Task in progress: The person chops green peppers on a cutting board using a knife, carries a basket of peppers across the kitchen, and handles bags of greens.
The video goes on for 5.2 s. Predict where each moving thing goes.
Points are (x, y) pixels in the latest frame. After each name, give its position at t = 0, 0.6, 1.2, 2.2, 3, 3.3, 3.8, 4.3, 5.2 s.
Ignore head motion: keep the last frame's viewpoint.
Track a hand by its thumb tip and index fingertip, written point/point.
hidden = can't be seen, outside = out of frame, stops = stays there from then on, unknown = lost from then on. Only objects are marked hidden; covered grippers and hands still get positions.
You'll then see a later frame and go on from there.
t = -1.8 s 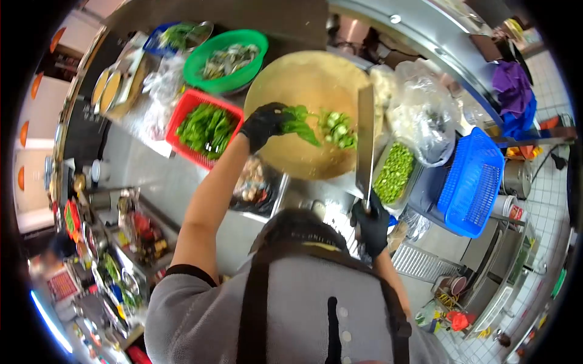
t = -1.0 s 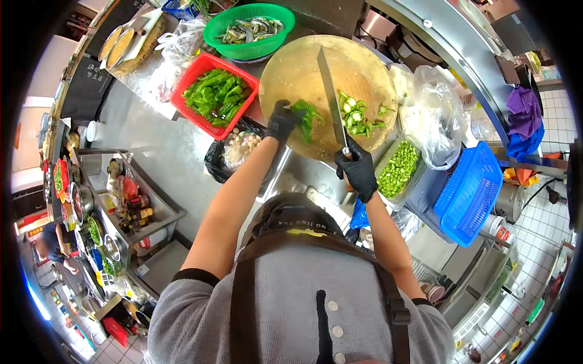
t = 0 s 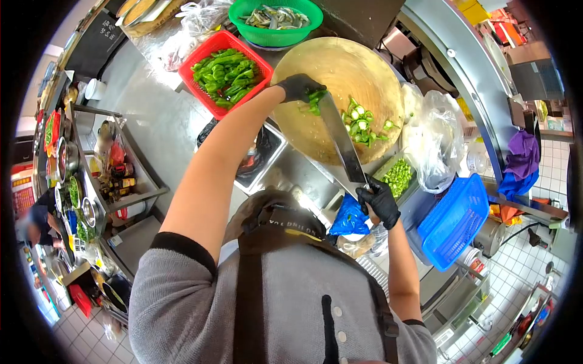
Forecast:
steel cleaver: (343, 141) (337, 133) (327, 131) (329, 128) (328, 122) (322, 119) (342, 132) (321, 118) (398, 167)
long green pepper: (317, 97) (316, 95) (321, 92) (305, 88) (302, 91) (305, 90) (318, 67) stops
short green pepper: (314, 106) (311, 104) (320, 100) (301, 96) (299, 98) (300, 98) (285, 84) (276, 86) (303, 82)
small pepper stem piece: hidden hidden hidden (302, 128) (302, 128) (302, 128) (302, 128) (302, 128) (330, 116)
left hand: (307, 101)/(326, 88) (301, 98)/(321, 87) (306, 94)/(321, 81) (289, 107)/(286, 97) (288, 103)/(289, 96) (286, 104)/(286, 98) (278, 88)/(279, 91) (267, 91)/(270, 93) (333, 124)/(334, 111)
right hand: (358, 191)/(356, 179) (357, 182)/(353, 173) (352, 178)/(353, 178) (344, 183)/(346, 163) (349, 172)/(347, 169) (338, 167)/(340, 165) (349, 186)/(347, 176) (326, 163)/(328, 167) (379, 207)/(379, 205)

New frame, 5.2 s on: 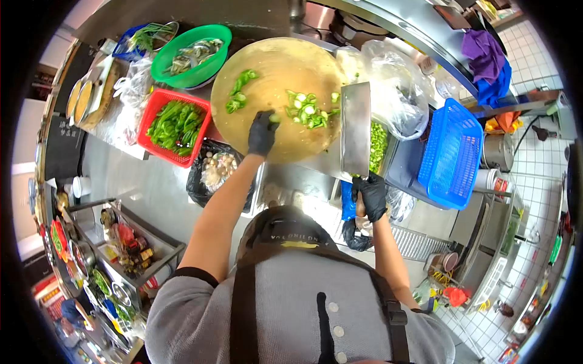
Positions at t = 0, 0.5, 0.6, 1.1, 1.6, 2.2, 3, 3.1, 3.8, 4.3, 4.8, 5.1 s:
steel cleaver: (355, 132) (355, 123) (346, 120) (339, 118) (323, 119) (244, 144) (332, 115) (324, 94) hidden hidden (256, 107) (256, 107)
red basket of green peppers: (174, 126) (174, 126) (174, 126) (174, 126) (174, 126) (174, 126) (174, 126) (174, 126) (218, 181) (225, 173) (224, 166) (222, 180)
pile of chopped pepper ends: (307, 109) (315, 112) (314, 112) (304, 109) (309, 108) (238, 137) hidden hidden hidden hidden hidden hidden
left hand: (278, 124)/(274, 112) (311, 130)/(309, 92) (314, 127)/(310, 91) (314, 150)/(312, 114) (326, 122)/(311, 92) (245, 152)/(238, 134) (227, 136)/(207, 127) (224, 186)/(213, 183) (217, 198)/(216, 199) (223, 189)/(215, 192) (215, 189)/(202, 182) (203, 205)/(193, 199)
right hand: (355, 179)/(354, 177) (363, 160)/(363, 159) (358, 157)/(357, 158) (346, 158)/(345, 160) (331, 159)/(333, 162) (271, 193)/(273, 198) (329, 173)/(335, 152) (328, 153)/(331, 128) (223, 184)/(222, 175) (232, 177)/(231, 171) (238, 171)/(235, 167) (246, 183)/(244, 181)

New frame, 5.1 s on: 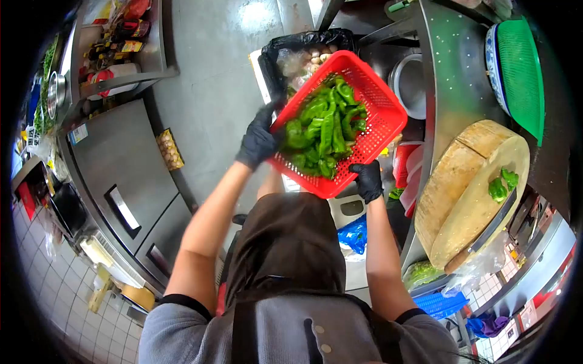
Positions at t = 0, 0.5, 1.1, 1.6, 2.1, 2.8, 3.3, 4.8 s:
steel cleaver: (492, 224) hidden hidden hidden (504, 266) (505, 247) (504, 274) (475, 268)
red basket of green peppers: (335, 124) (228, 153) (223, 143) (286, 135) (377, 62) (379, 75) (357, 90) (315, 83)
short green pepper: (497, 189) (497, 189) (497, 189) (497, 189) (497, 189) (508, 239) (516, 277) (516, 277)
left hand: (283, 128)/(281, 99) (212, 197)/(209, 188) (220, 195)/(214, 188) (249, 188)/(241, 162) (309, 173)/(326, 116) (346, 196)/(351, 147) (312, 214)/(320, 168) (250, 191)/(260, 147)
right hand: (351, 167)/(351, 158) (309, 103)/(310, 102) (295, 87)/(297, 86) (391, 169)/(417, 138) (460, 297)/(474, 294) (507, 233)/(510, 227) (461, 295)/(483, 293) (426, 286)/(454, 282)

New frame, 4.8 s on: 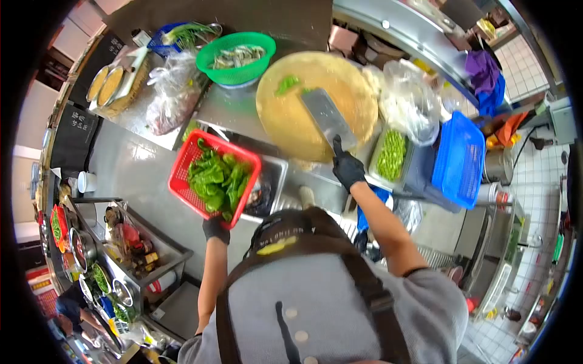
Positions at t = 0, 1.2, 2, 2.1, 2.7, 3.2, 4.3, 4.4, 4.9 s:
steel cleaver: (329, 121) (350, 88) (352, 92) (354, 93) (347, 124) (360, 97) (343, 132) (343, 126) (354, 88)
red basket of green peppers: (215, 177) (250, 147) (231, 166) (230, 168) (224, 181) (215, 185) (243, 155) (242, 154) (250, 149)
left hand: (218, 213)/(211, 202) (248, 190)/(239, 176) (231, 207)/(221, 193) (230, 210)/(219, 195) (219, 217)/(212, 206) (210, 223)/(205, 212) (244, 196)/(234, 182) (242, 193)/(235, 181) (248, 188)/(240, 176)
right hand: (335, 161)/(337, 138) (349, 123)/(356, 105) (357, 127)/(367, 126) (360, 124)/(366, 130) (348, 172)/(352, 172) (361, 143)/(367, 142) (360, 170)/(364, 167) (364, 166)/(367, 162) (367, 135)/(372, 129)

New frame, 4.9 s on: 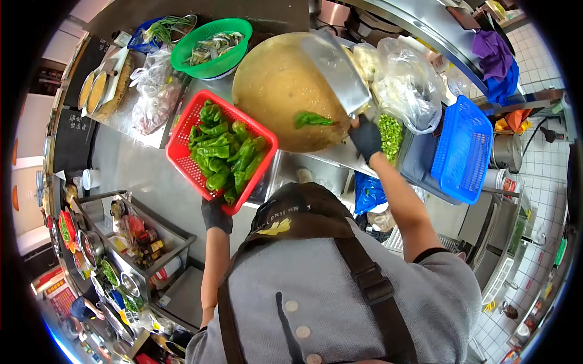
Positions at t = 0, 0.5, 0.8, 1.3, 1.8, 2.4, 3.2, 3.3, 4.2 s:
steel cleaver: (336, 73) (329, 107) (329, 63) (324, 66) stops
red basket of green peppers: (221, 151) (224, 148) (228, 147) (237, 131) (238, 124) (229, 134) (151, 181) (139, 184) (147, 257)
long green pepper: (312, 119) (312, 119) (312, 119) (302, 91) hidden hidden hidden hidden hidden
left hand: (222, 193)/(214, 180) (220, 189)/(213, 176) (226, 197)/(214, 176) (228, 180)/(218, 163) (231, 170)/(225, 160) (228, 182)/(217, 169) (173, 217)/(160, 210) (159, 217)/(148, 211) (168, 281)/(155, 275)
right hand: (352, 126)/(358, 120) (351, 159)/(356, 152) (353, 106)/(357, 100) (309, 99)/(313, 77) (304, 103)/(302, 87) (231, 91)/(225, 89) (336, 91)/(330, 81) (333, 89)/(327, 79) (170, 235)/(164, 231)

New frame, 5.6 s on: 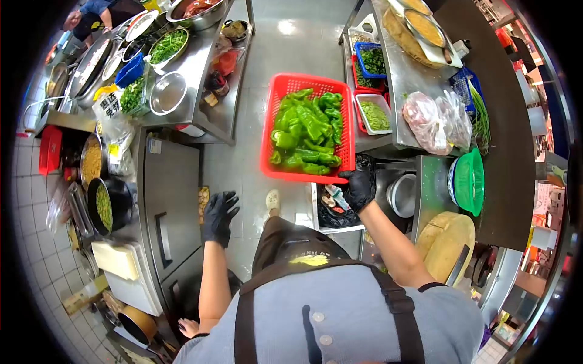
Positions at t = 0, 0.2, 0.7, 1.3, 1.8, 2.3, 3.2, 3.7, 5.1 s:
red basket of green peppers: (308, 128) (304, 100) (321, 62) (377, 86) (387, 91) (397, 83) (377, 84) (379, 86) (384, 75)
left hand: (220, 195)/(227, 193) (196, 188)/(200, 186) (232, 99)/(236, 101) (255, 95)/(256, 98) (265, 93)/(264, 98) (261, 100)/(261, 105) (268, 96)/(268, 99) (272, 95)/(272, 98) (312, 59)/(313, 63)
right hand: (340, 170)/(340, 161) (336, 152)/(336, 142) (337, 113)/(338, 106) (368, 106)/(369, 106) (380, 105)/(381, 105) (391, 93)/(393, 93) (369, 102)/(373, 104) (364, 98)/(365, 96) (335, 138)/(338, 139)

